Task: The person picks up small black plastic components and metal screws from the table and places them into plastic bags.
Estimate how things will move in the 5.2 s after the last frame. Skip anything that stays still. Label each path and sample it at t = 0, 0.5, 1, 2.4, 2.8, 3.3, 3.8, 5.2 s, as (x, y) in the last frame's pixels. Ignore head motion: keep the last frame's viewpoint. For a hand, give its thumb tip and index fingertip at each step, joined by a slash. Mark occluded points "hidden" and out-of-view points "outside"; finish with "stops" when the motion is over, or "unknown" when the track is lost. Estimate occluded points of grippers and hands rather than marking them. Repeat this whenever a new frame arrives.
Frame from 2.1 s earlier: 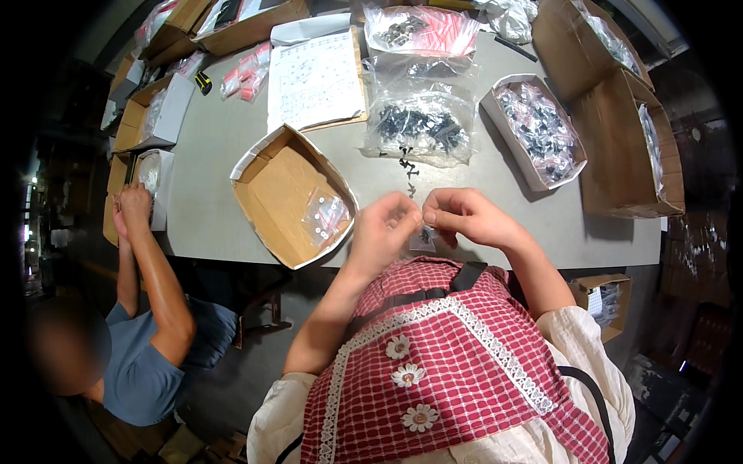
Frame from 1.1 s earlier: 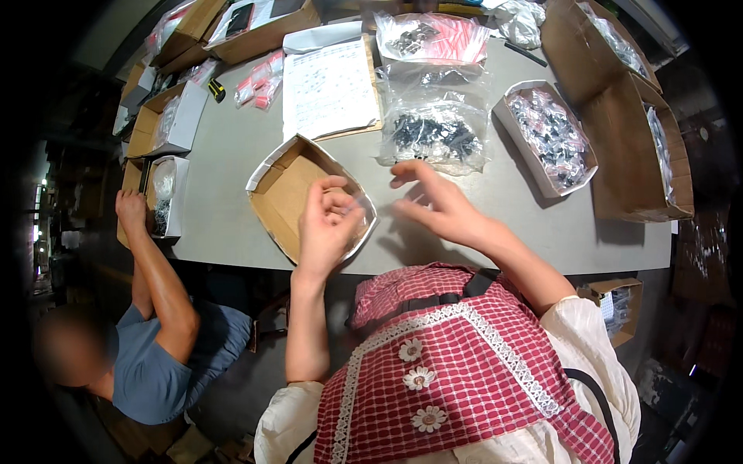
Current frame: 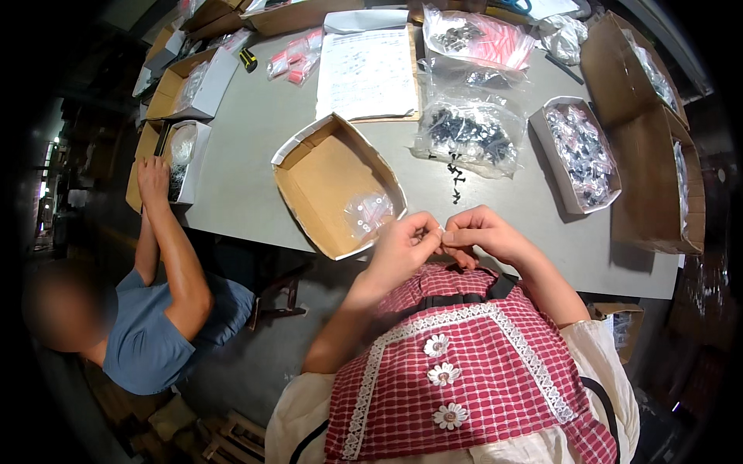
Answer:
small clear zip bag: (442, 237) (445, 229) (443, 227) (440, 219) (440, 218) (450, 218) (477, 194) hidden
left hand: (441, 233)/(437, 242) (449, 241)/(447, 213) (452, 237)/(444, 213) (455, 225)/(447, 201) (455, 224)/(447, 202) (450, 228)/(452, 203) (451, 227)/(447, 201) (362, 185)/(349, 186)
right hand: (446, 241)/(454, 251) (454, 224)/(457, 233) (463, 207)/(462, 197) (472, 198)/(472, 192) (477, 205)/(476, 197) (466, 218)/(462, 206) (484, 200)/(482, 196) (565, 172)/(557, 168)

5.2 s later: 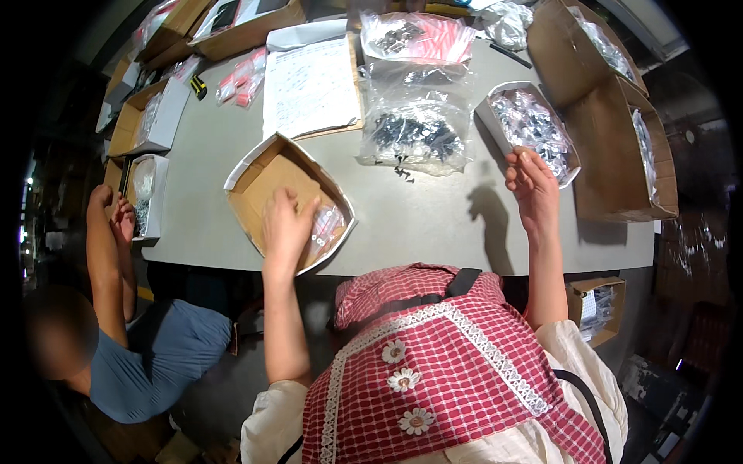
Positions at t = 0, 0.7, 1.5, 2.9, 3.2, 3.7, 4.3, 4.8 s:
small clear zip bag: hidden (359, 229) (393, 224) (412, 246) (413, 241) (407, 221) stops
left hand: (314, 200)/(302, 202) (347, 212)/(347, 214) (396, 224)/(398, 224) (409, 242)/(409, 249) (402, 240)/(397, 237) (413, 231)/(405, 211) (419, 230)/(411, 212) (415, 225)/(408, 207)
right hand: (516, 159)/(507, 156) (375, 223)/(375, 224) (404, 238)/(410, 241) (414, 248)/(425, 254) (420, 232)/(424, 229) (416, 184)/(418, 180) (437, 198)/(437, 187) (435, 205)/(434, 192)

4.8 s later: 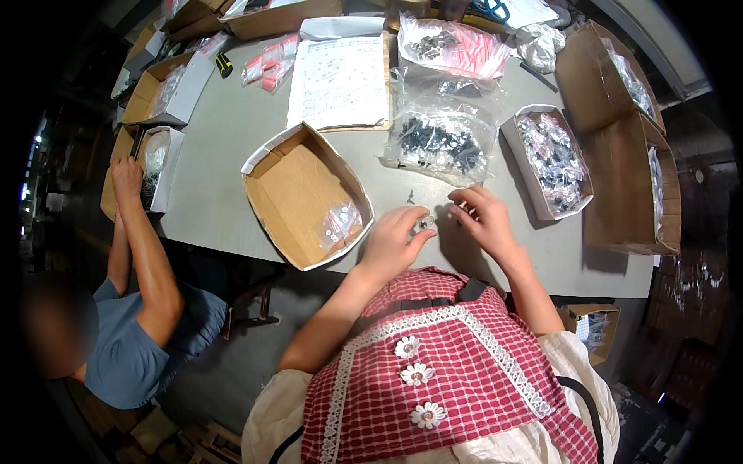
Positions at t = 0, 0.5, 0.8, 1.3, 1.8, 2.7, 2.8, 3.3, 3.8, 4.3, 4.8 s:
small clear zip bag: (423, 224) (409, 237) (411, 237) (419, 235) (416, 235) (429, 254) (428, 253) (433, 242) (512, 179) (512, 179) (498, 184)
small clear zip bag: hidden hidden hidden hidden hidden hidden hidden hidden (336, 211) (338, 196) (320, 212)
left hand: (431, 233)/(426, 214) (421, 246)/(412, 228) (422, 244)/(413, 228) (429, 243)/(423, 227) (422, 238)/(423, 219) (426, 235)/(427, 236) (427, 234)/(427, 236) (421, 221)/(420, 223) (341, 215)/(327, 213) (339, 203)/(340, 187) (315, 203)/(315, 204)
right hand: (452, 215)/(452, 202) (449, 214)/(450, 205) (427, 208)/(429, 198) (452, 226)/(455, 217) (430, 237)/(430, 228) (444, 246)/(440, 250) (444, 245)/(440, 248) (452, 235)/(448, 238) (477, 205)/(471, 199) (401, 211)/(398, 177) (503, 190)/(507, 177)

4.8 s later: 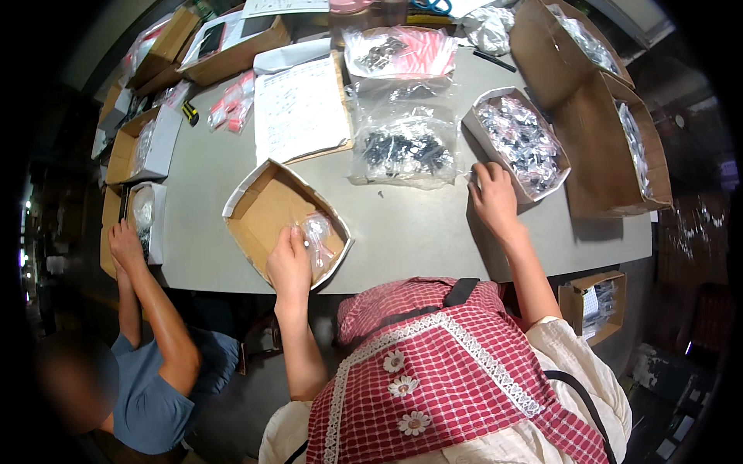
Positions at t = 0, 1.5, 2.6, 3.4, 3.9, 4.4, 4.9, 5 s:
small clear zip bag: (305, 237) (399, 243) (408, 233) (405, 244) (403, 239) (400, 230) stops
left hand: (298, 229)/(300, 230) (395, 239)/(389, 237) (403, 243)/(394, 231) (414, 250)/(405, 229) (416, 244)/(407, 224) (411, 239)/(401, 217) stops
right hand: (480, 183)/(482, 170) (409, 244)/(408, 242) (416, 231)/(423, 230) (421, 203)/(410, 196) (434, 213)/(434, 201) (427, 216)/(420, 203) (417, 225)/(418, 217) (414, 230)/(413, 221)

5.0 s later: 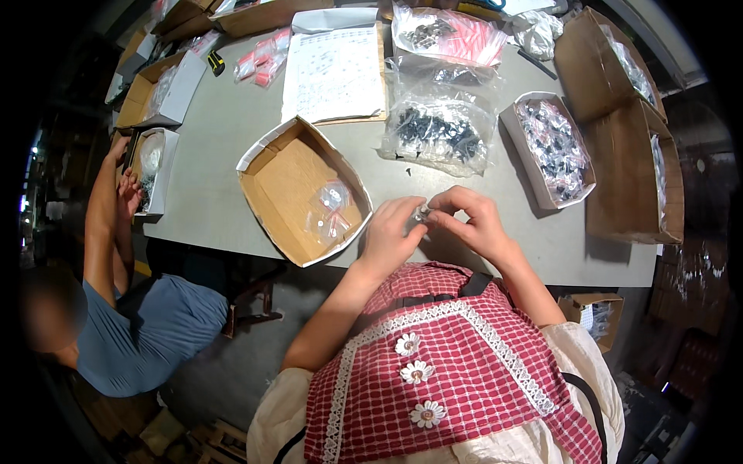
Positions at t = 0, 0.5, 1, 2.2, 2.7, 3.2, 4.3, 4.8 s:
small clear zip bag: (419, 216) (421, 217) (434, 213) (513, 167) hidden hidden hidden hidden
small clear zip bag: hidden hidden hidden hidden (333, 206) (342, 201) (421, 234) (424, 231)
left hand: (424, 225)/(420, 201) (424, 227)/(423, 203) (429, 211)/(427, 197) (352, 177)/(343, 177) (326, 200)/(317, 194) (340, 190)/(332, 177) (419, 223)/(418, 225) (419, 222)/(415, 220)
right hand: (436, 215)/(436, 206) (440, 213)/(442, 208) (461, 213)/(462, 206) (522, 168)/(515, 175) (571, 164)/(561, 158) (436, 190)/(429, 166) (426, 240)/(438, 241) (435, 236)/(438, 235)

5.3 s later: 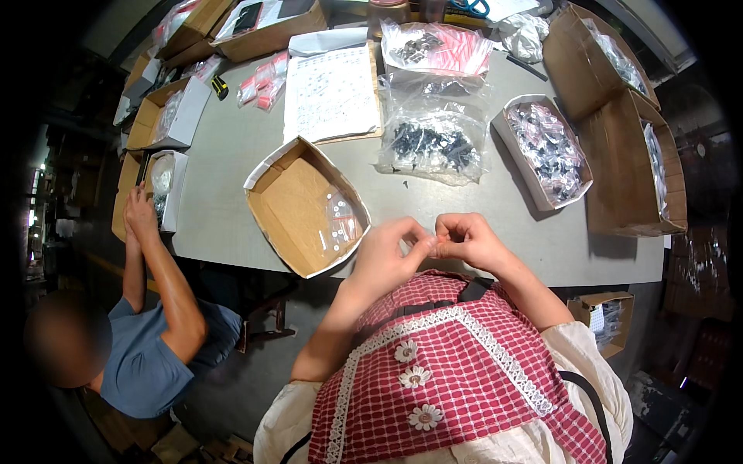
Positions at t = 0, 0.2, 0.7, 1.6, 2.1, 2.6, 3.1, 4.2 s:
small clear zip bag: (433, 245) (428, 249) (427, 224) (418, 235) (419, 232) (418, 233) (419, 234) (413, 235)
left hand: (425, 237)/(421, 238) (429, 244)/(424, 249) (423, 230)/(420, 213) (427, 241)/(418, 225) stops
right hand: (430, 251)/(444, 250) (429, 252)/(442, 254) (434, 227)/(440, 225) (440, 227)/(428, 202) (446, 216)/(440, 203) (441, 223)/(437, 215) (435, 235)/(429, 225) (429, 207)/(428, 194)

